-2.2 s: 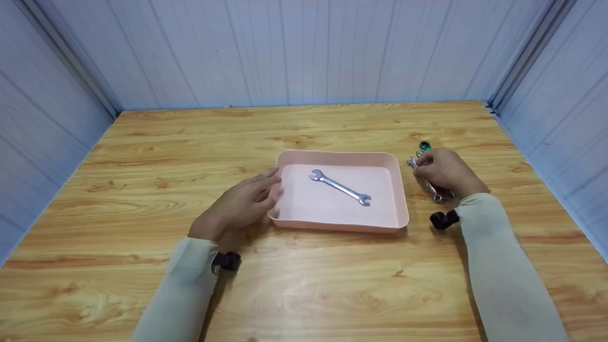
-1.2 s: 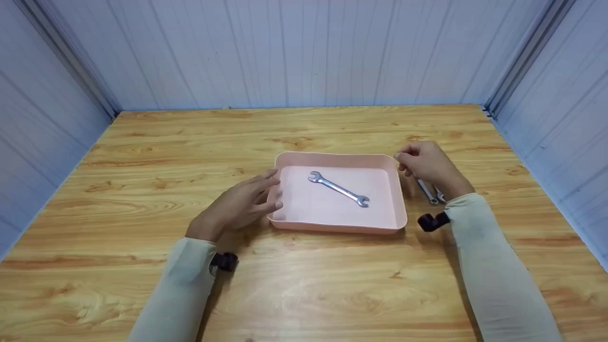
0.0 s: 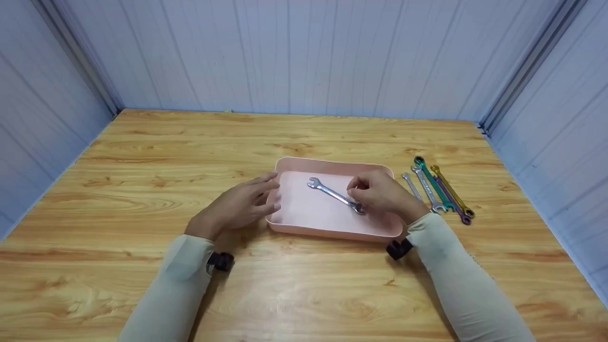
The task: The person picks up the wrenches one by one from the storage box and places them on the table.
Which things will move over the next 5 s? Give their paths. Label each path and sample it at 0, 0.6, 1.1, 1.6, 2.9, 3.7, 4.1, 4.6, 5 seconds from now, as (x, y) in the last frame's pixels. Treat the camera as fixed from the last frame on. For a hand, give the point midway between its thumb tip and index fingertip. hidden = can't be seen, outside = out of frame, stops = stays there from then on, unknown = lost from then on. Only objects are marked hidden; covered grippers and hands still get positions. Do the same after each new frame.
right hand: (345, 192) (343, 203) (343, 205) (344, 205) (347, 207) stops

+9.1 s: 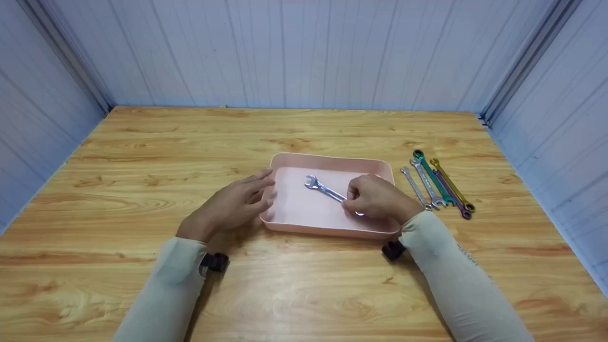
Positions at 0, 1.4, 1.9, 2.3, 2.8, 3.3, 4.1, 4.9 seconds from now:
right hand: (345, 205) (347, 204) (347, 203) (347, 202) (348, 199) (347, 196) (343, 193) (340, 193)

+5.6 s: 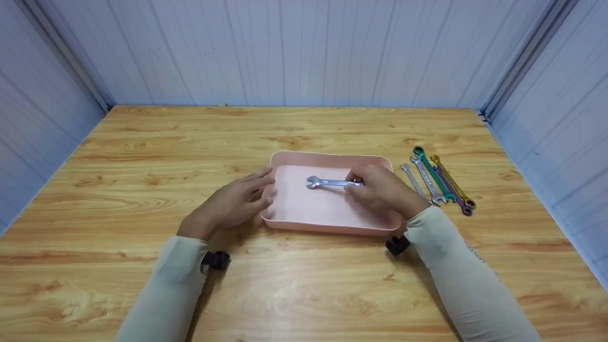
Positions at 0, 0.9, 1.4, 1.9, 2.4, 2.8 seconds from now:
silver double open-end wrench: (341, 183) (339, 179) (340, 172) (347, 160) (350, 158) (357, 151)
right hand: (343, 186) (344, 182) (346, 175) (355, 164) (360, 161) (369, 155)

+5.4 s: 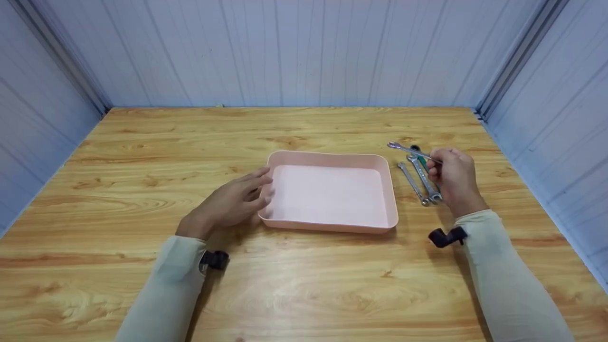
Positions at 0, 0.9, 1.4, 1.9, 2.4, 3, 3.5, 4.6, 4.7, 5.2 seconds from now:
silver double open-end wrench: (418, 153) (421, 157) (420, 161) (413, 166) (404, 173) (405, 177) stops
right hand: (428, 152) (425, 154) (422, 155) (411, 160) (400, 173) (404, 181) (406, 182) (409, 177) stops

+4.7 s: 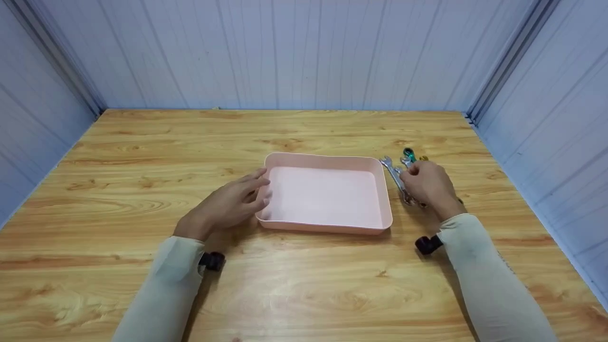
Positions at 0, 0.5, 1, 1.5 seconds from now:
left hand: (266, 189) (265, 185) (259, 178) (255, 181)

